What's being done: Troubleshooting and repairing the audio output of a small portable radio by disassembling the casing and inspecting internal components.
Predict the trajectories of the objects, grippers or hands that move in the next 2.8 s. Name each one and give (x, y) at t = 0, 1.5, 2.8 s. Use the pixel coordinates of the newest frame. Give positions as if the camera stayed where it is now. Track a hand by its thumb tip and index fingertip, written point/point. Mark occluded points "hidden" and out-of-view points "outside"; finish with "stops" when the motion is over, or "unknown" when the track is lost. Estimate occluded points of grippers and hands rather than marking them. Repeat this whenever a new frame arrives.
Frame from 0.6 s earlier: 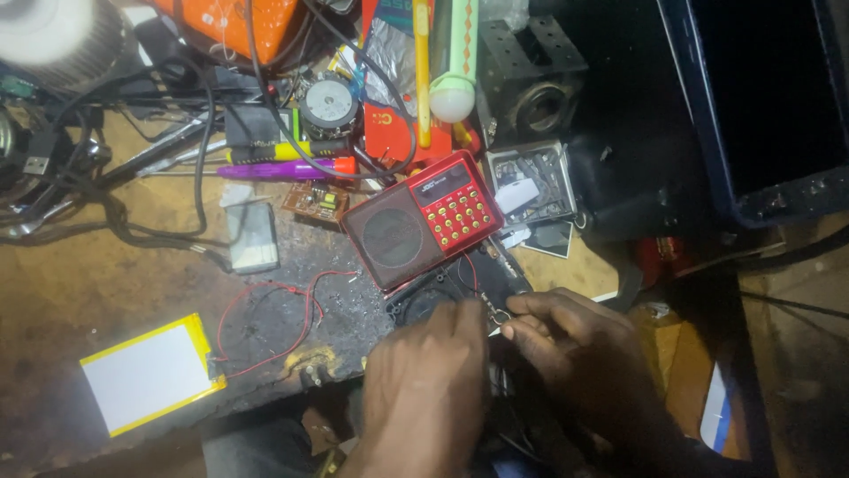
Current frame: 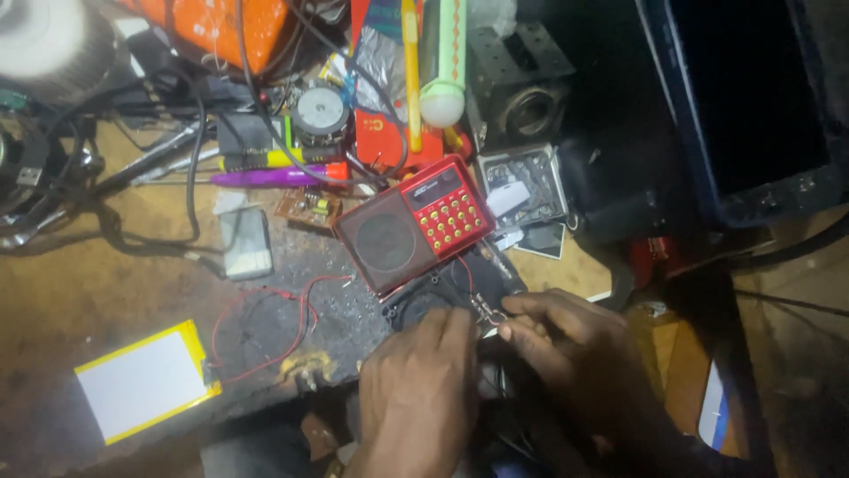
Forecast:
left hand: (463, 351)/(459, 350) (461, 320)/(445, 322) (455, 352)/(451, 340)

